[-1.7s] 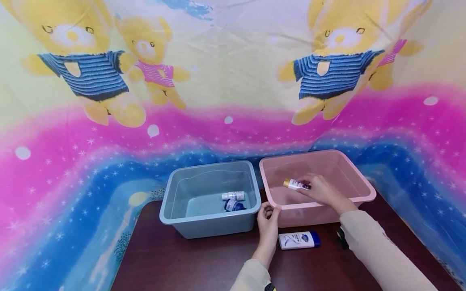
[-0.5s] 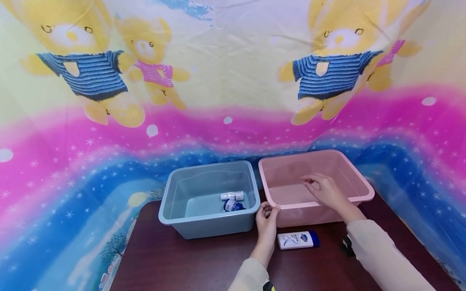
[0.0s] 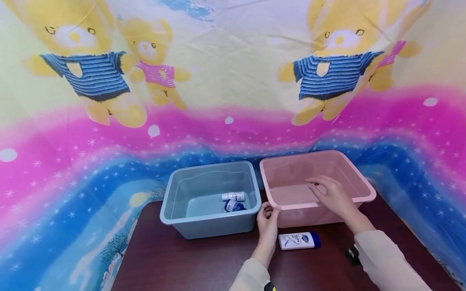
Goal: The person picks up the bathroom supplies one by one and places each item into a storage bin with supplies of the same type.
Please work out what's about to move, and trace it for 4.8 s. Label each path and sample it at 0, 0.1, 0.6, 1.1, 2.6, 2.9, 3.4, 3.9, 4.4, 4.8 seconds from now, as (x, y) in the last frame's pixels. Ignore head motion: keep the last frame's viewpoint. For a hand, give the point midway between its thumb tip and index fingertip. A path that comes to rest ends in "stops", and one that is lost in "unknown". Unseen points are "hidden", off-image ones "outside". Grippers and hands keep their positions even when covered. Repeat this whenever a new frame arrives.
right hand: (311, 184) (313, 185) (320, 192) (319, 201) (310, 232) (308, 233) (301, 233) (297, 233) (295, 237) (296, 238)

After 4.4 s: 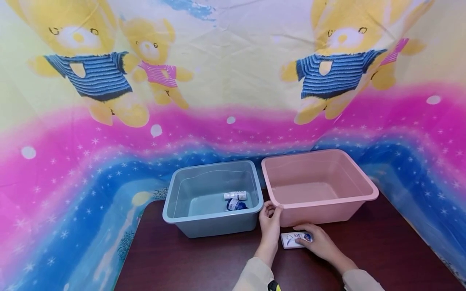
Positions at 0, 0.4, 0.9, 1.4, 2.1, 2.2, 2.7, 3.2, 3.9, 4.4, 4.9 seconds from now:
flat white bottle with blue cap: (301, 240) (300, 240) (300, 240) (300, 240) (301, 239) (301, 238) (303, 240) (307, 240) (315, 237) (319, 237) (319, 236)
right hand: (297, 236) (298, 237) (298, 240) (298, 242) (299, 240) (299, 241) (302, 242) (307, 242) (316, 239) (320, 238) (320, 237)

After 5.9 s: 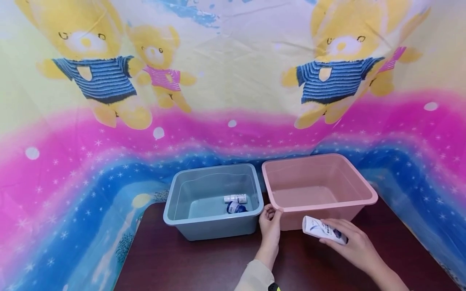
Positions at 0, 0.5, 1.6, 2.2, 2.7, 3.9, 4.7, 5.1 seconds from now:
flat white bottle with blue cap: (325, 230) (327, 225) (323, 217) (325, 211) (324, 206) (321, 200) (319, 195) (318, 192)
right hand: (325, 232) (328, 226) (324, 219) (325, 212) (326, 208) (322, 202) (320, 198) (319, 195)

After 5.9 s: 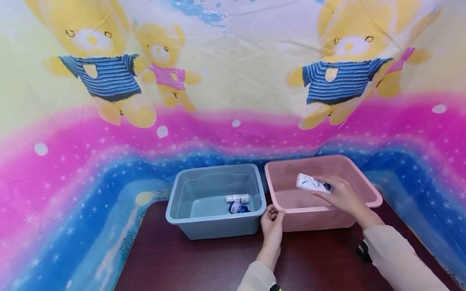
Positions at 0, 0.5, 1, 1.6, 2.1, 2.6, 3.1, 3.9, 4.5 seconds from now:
flat white bottle with blue cap: (315, 184) (312, 183) (314, 183) (317, 184) (319, 183) (320, 185) (320, 185) (304, 205) (304, 205)
right hand: (316, 187) (313, 185) (315, 184) (317, 185) (318, 185) (320, 187) (320, 186) (326, 181) (328, 184)

